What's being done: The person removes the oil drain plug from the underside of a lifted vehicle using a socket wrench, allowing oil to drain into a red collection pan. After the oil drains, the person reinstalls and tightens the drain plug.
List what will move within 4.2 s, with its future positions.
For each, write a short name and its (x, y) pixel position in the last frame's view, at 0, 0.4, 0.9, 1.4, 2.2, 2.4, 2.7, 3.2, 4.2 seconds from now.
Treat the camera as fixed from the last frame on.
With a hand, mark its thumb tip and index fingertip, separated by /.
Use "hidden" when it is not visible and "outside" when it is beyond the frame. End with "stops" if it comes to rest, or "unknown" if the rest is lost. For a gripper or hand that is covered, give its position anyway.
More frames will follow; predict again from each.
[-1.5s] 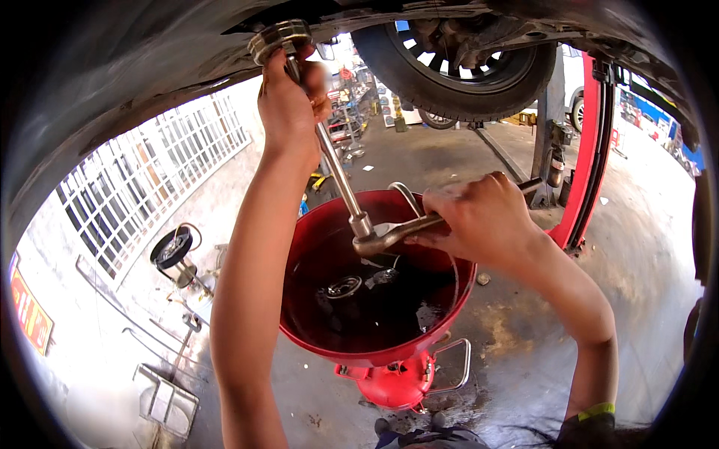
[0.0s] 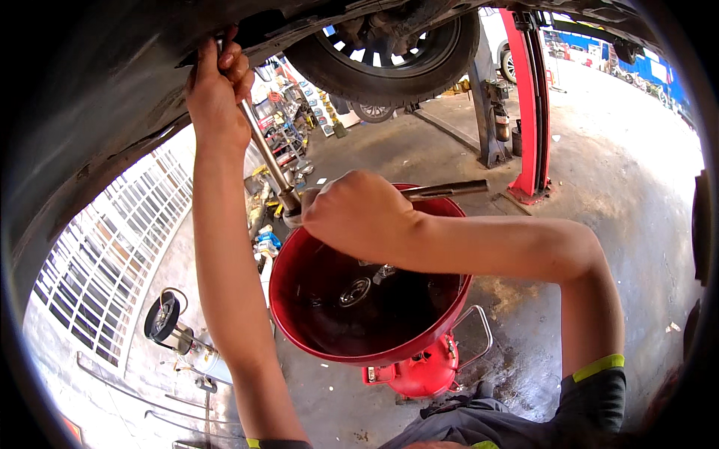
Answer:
metal ratchet wrench: (407, 194) (404, 181) (370, 235) (362, 204) (372, 179) (392, 180) (392, 186) (397, 168) (409, 166)
left hand: (208, 42)/(238, 34) (226, 96)/(251, 125) (208, 50)/(231, 58) (213, 46)/(233, 57) (212, 52)/(242, 38) (210, 45)/(240, 32) (208, 43)/(236, 32) (224, 49)/(197, 50) (206, 45)/(200, 36)
right hand: (332, 218)/(337, 207) (317, 231)/(326, 201) (416, 254)/(418, 237) (400, 201)/(406, 192) (390, 189)/(403, 166) (350, 197)/(356, 175) (307, 225)/(313, 178) (314, 229)/(320, 168) (315, 237)/(329, 183)

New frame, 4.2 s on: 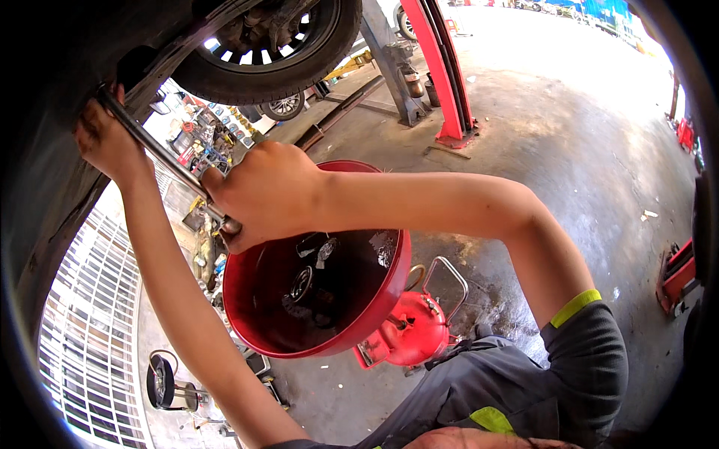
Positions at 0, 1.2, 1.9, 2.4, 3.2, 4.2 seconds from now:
metal ratchet wrench: (309, 139) (295, 145) (292, 132) (300, 151) (280, 159) (282, 174)
extension bar with oil filter cup: (155, 147) (143, 148) (157, 148) (162, 160) (151, 144) (151, 151)
left hand: (99, 96)/(93, 89) (111, 84)/(116, 91) (142, 143)/(179, 134) (112, 101)/(132, 121) (224, 182)/(244, 187) (221, 182)/(239, 202)
right hand: (241, 240)/(237, 183) (233, 250)/(227, 195) (244, 235)/(236, 189) (270, 215)/(270, 165) (290, 179)/(299, 132) (297, 182)/(308, 151)

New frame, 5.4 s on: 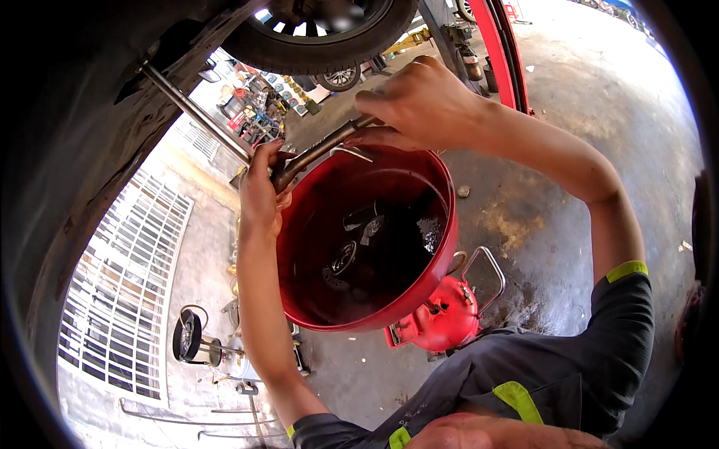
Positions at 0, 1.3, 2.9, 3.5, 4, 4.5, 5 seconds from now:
metal ratchet wrench: (348, 130) (336, 122) (413, 161) (550, 207) (593, 273) (596, 273) (583, 236)
extension bar with oil filter cup: (197, 112) (193, 117) (278, 161) (490, 156) (549, 282) (550, 311) (496, 341)
left hand: (271, 139)/(290, 155) (273, 151)/(287, 156) (250, 122)/(271, 136) (388, 52)/(404, 61) (519, 306)/(500, 304) (562, 306)/(549, 314) (504, 335)/(500, 345)
right hand: (365, 141)/(380, 106) (342, 138)/(368, 108) (433, 165)/(449, 133) (530, 252)/(521, 200) (592, 280)/(594, 282) (578, 263)/(582, 288) (564, 215)/(552, 225)

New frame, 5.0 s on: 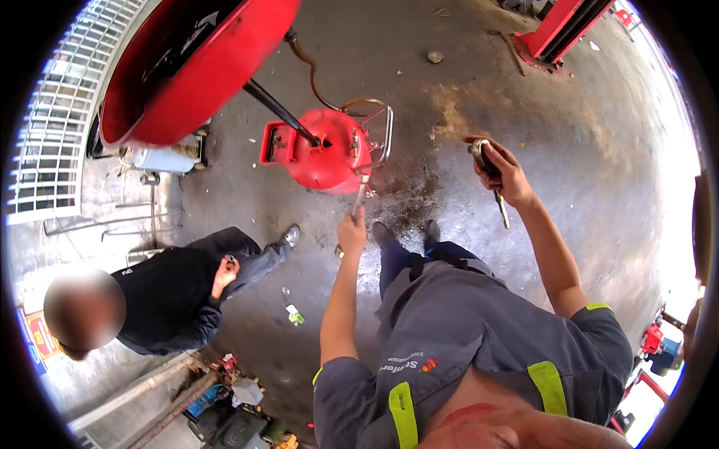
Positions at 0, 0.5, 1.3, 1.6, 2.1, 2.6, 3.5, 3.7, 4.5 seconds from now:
metal ratchet wrench: (493, 185) (492, 268) (477, 273) (473, 288) (476, 289) (473, 254) (483, 223) (487, 222) (385, 217)
extension bar with oil filter cup: (355, 211) (301, 163) (299, 154) stops
short dark socket: (230, 262) hidden hidden hidden hidden hidden (233, 277) (238, 286) (363, 219)
left hand: (363, 210)/(357, 218) (302, 173)/(299, 168) (283, 140)/(278, 139) (280, 141)/(275, 139) (284, 141)/(280, 143) (249, 203)/(262, 199) (233, 282)/(236, 264) (235, 291)/(238, 275) (344, 204)/(362, 203)
right hand: (488, 145)/(468, 142) (482, 228)/(479, 231) (472, 264)/(479, 268) (468, 283)/(474, 289) (468, 281)/(473, 285) (466, 248)/(471, 252) (466, 203)/(468, 206) (471, 201)/(473, 204) (377, 209)/(364, 196)

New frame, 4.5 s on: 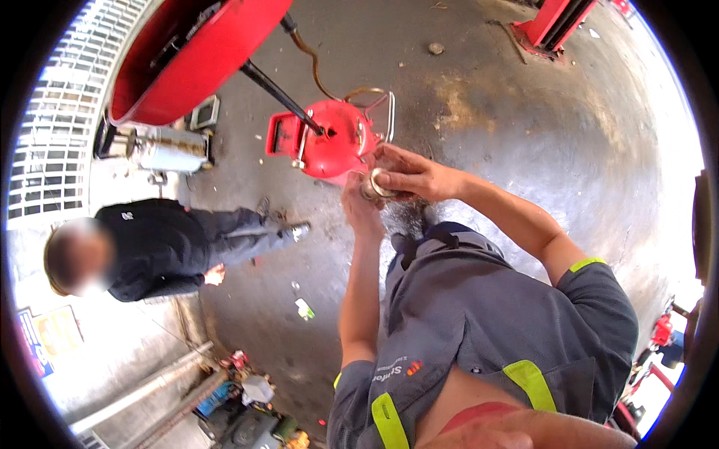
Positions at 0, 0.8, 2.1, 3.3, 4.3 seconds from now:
metal ratchet wrench: (388, 185) (443, 171) outside hidden outside
short dark socket: (366, 191) (414, 176) outside outside outside
left hand: (347, 177)/(366, 177) (406, 176)/(414, 173) outside unknown
right hand: (378, 176)/(366, 166) (428, 174)/(433, 165) outside unknown

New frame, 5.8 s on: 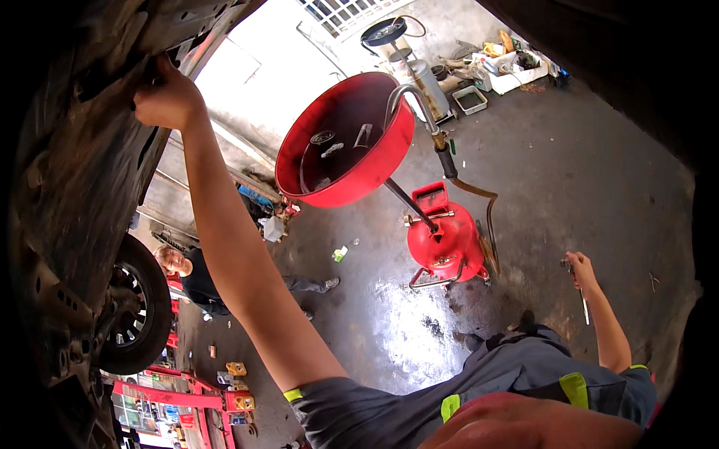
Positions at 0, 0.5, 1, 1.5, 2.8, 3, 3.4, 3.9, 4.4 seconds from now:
metal ratchet wrench: (581, 292) (571, 290) (569, 294) (570, 296) (566, 305) stops
short dark socket: (564, 263) (553, 260) (549, 266) (553, 264) stops
left hand: (165, 53)/(158, 78) (165, 49)/(157, 71) (165, 52)/(162, 66) stops
right hand: (569, 252)/(570, 261) (557, 250)/(560, 260) (553, 256)/(556, 265) (558, 255)/(559, 264) (559, 262)/(559, 270) stops

